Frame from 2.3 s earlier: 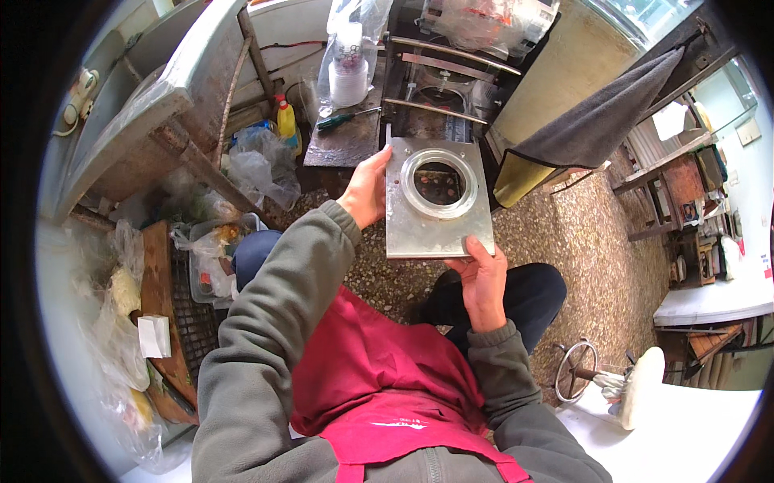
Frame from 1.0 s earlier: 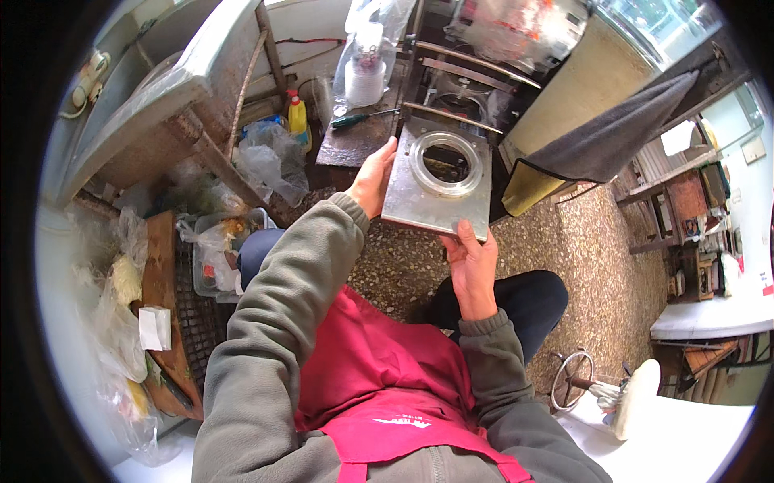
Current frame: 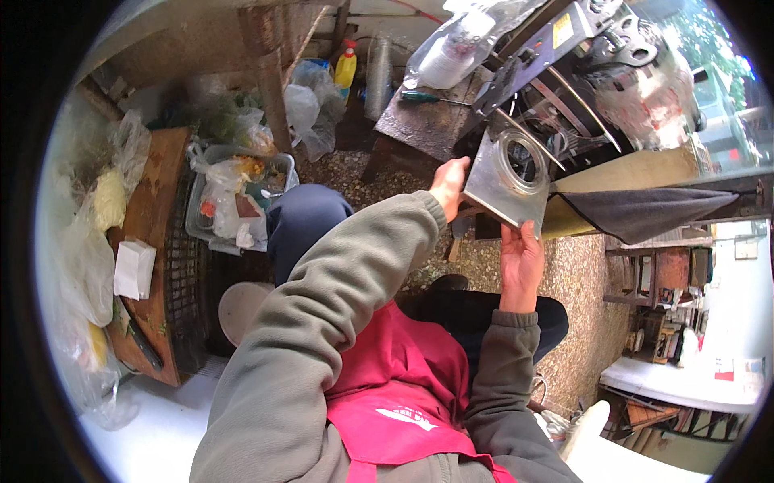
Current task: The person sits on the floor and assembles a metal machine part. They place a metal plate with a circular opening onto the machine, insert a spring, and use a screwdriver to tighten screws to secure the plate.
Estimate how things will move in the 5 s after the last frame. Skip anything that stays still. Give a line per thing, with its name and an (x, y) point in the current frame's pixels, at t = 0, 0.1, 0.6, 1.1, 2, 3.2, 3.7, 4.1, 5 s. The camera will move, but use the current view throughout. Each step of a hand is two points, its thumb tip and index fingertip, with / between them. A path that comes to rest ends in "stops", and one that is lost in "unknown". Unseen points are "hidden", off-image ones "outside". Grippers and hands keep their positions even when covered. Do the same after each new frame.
left hand: (467, 157)/(482, 162) (462, 156)/(470, 159) (455, 110)/(452, 102) (459, 101)/(456, 107) (448, 100)/(449, 98) (449, 101)/(450, 98) (449, 102)/(450, 100) (456, 247)/(463, 237) (526, 185)/(528, 188)
right hand: (530, 223)/(528, 212) (528, 225)/(526, 215) (541, 231)/(542, 221) (547, 175)/(544, 170) (542, 165)/(533, 172) (541, 169)/(536, 170) stops

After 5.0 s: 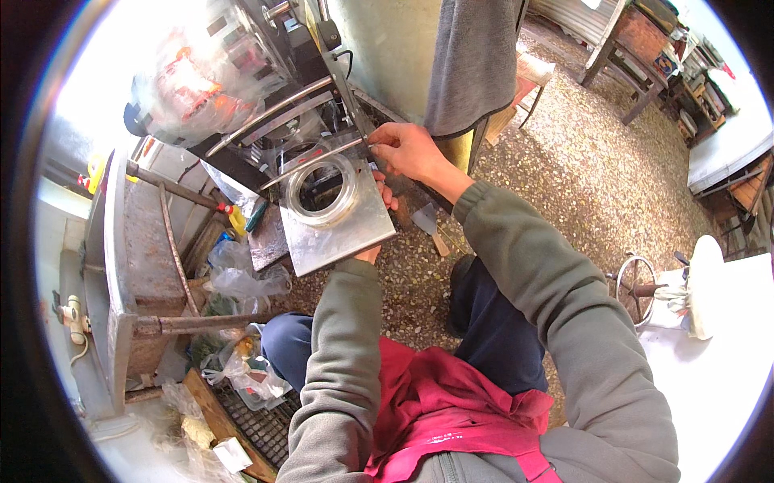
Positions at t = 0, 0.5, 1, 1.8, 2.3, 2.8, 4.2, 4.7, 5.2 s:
left hand: (367, 182)/(378, 175) (364, 181)/(384, 177) (374, 183)/(386, 178) (377, 186)/(389, 179) (364, 184)/(379, 174) (359, 181)/(373, 170) (358, 169)/(366, 156) (375, 164)/(366, 153) (372, 164)/(363, 150)
right hand: (377, 149)/(373, 143) (373, 141)/(377, 146) (377, 145)/(382, 144) (380, 141)/(384, 139) (378, 140)/(384, 142) (375, 139)/(382, 142) (379, 133)/(388, 140) stops

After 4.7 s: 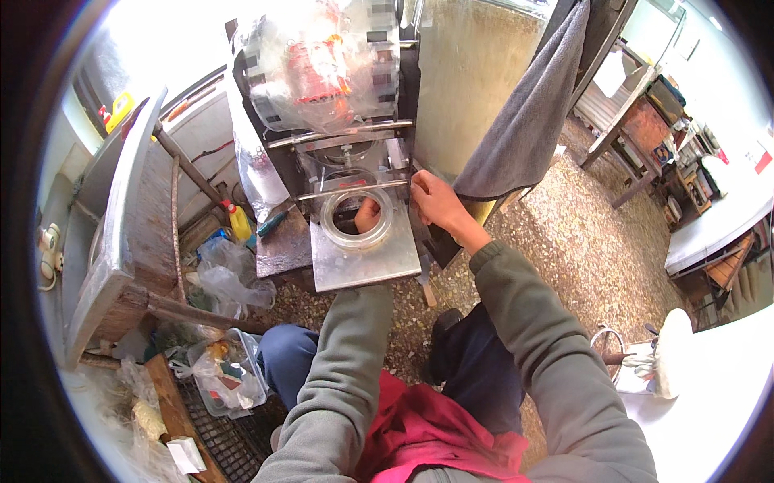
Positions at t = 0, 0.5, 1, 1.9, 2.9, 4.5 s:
square metal plate with circular opening: (362, 234) (360, 237) (357, 237) (357, 238) (378, 235) (330, 234)
green-handled screwdriver: (283, 216) (283, 216) (283, 216) (283, 216) (283, 216) (458, 181)
left hand: (393, 207)/(387, 194) (393, 206)/(388, 191) (383, 206)/(382, 193) (383, 204)/(384, 195) (393, 207)/(398, 196) (347, 193)/(378, 208)
right hand: (411, 186)/(413, 195) (410, 182)/(416, 191) (409, 181)/(413, 187) (410, 186)/(413, 182) (381, 221)/(388, 226) (506, 179)/(508, 176)

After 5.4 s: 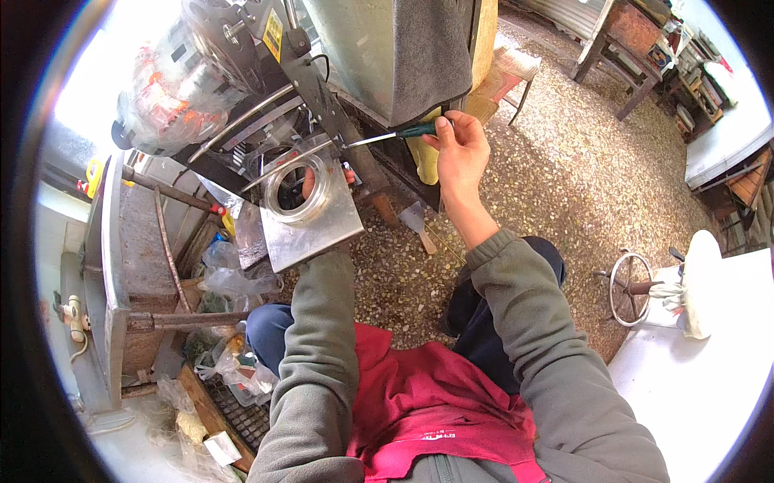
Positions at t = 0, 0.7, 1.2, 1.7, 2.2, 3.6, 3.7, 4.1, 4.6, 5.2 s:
square metal plate with circular opening: (306, 206) (310, 206) (313, 211) (296, 229) stops
green-handled screwdriver: (400, 133) (438, 226) (416, 233) (393, 272) (430, 153) (399, 155) (397, 156) (396, 153) stops
low dark wooden table: (250, 234) (250, 234) (248, 235) (236, 242) stops
left hand: (303, 161)/(331, 165) (304, 161)/(336, 166) (302, 168)/(336, 172) (304, 194)/(323, 189) (308, 181)/(334, 178) (296, 176)/(332, 181) (298, 177)/(333, 180) (292, 181)/(326, 186) (307, 188)/(336, 185) (319, 201)/(332, 187)
right hand: (441, 119)/(444, 116) (426, 166)/(423, 172) (386, 180)/(385, 199) (371, 216)/(372, 222) (460, 131)/(471, 129) (430, 135)/(437, 138) (428, 135)/(434, 137) (422, 138)/(423, 135) (413, 133)/(418, 136) (415, 138)/(418, 138)

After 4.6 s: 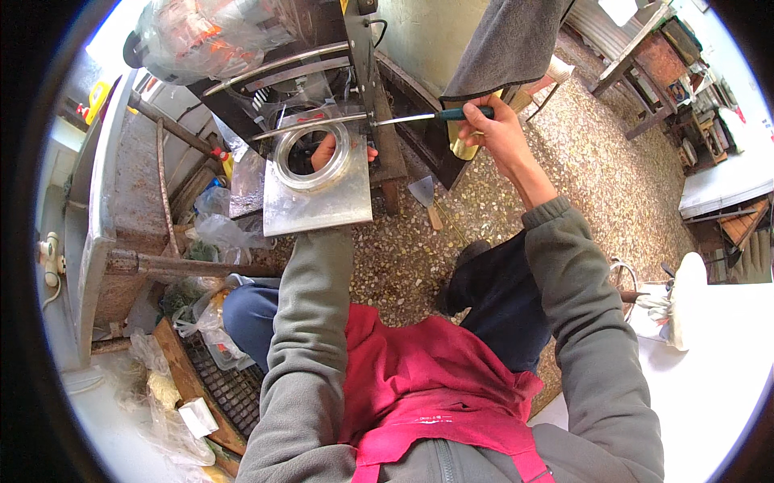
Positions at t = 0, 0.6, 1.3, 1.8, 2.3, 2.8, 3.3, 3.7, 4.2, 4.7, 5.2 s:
square metal plate with circular opening: (316, 174) (316, 172) (315, 173) (314, 173) (313, 173) (313, 172) (312, 172) (305, 169) (286, 181) stops
green-handled screwdriver: (435, 116) (436, 116) (435, 116) (436, 118) (435, 117) (435, 121) (435, 117) (435, 120) (432, 121) (480, 124) (419, 164)
left hand: (333, 138)/(362, 142) (348, 152)/(361, 142) (336, 155)/(362, 146) (336, 157)/(363, 146) (336, 156)/(362, 146) (337, 157)/(363, 146) (340, 156)/(360, 143) (333, 159)/(356, 143) (348, 183)/(364, 172) (276, 251)/(280, 243) (264, 206)/(281, 198)
right hand: (466, 102)/(466, 107) (466, 108)/(465, 109) (471, 98)/(466, 110) (464, 108)/(468, 121) (468, 103)/(467, 115) (468, 103)/(467, 121) (457, 121)/(462, 110) (451, 130)/(442, 119) (433, 128)/(443, 120) (465, 133)/(472, 131) (406, 163)/(404, 171)

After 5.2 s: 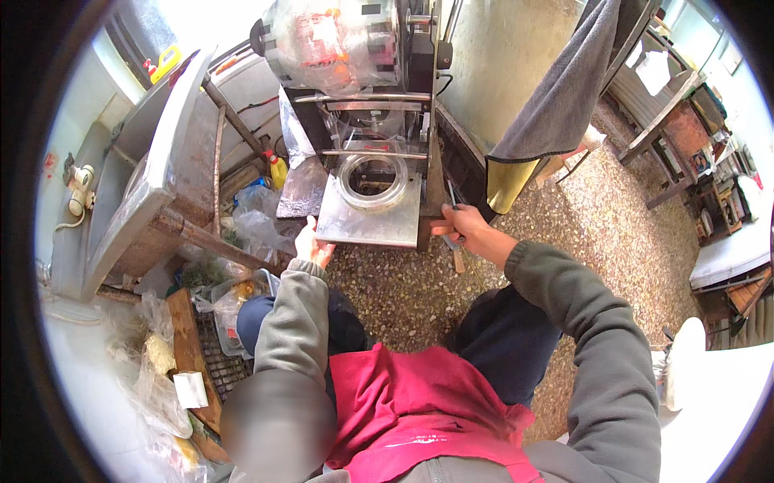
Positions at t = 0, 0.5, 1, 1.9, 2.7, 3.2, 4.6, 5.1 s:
square metal plate with circular opening: (371, 198) (371, 198) (371, 198) (371, 198) (377, 178) (373, 178) stops
green-handled screwdriver: (457, 208) (464, 194) (494, 185) (309, 233) (317, 177) (316, 175) (319, 169) (321, 171)
low dark wooden table: (304, 191) (314, 188) (333, 187) stops
left hand: (307, 216)/(324, 212) (323, 213)/(336, 213) (354, 219)/(374, 226) (309, 247)/(310, 242) (306, 182)/(310, 181) (307, 180)/(311, 180) (304, 175)/(300, 168) (308, 175)/(308, 176)
right hand: (445, 205)/(442, 212) (452, 198)/(452, 204) (487, 180)/(483, 190) (389, 240)/(388, 227) (405, 163)/(394, 160) (400, 161)/(393, 158) stops

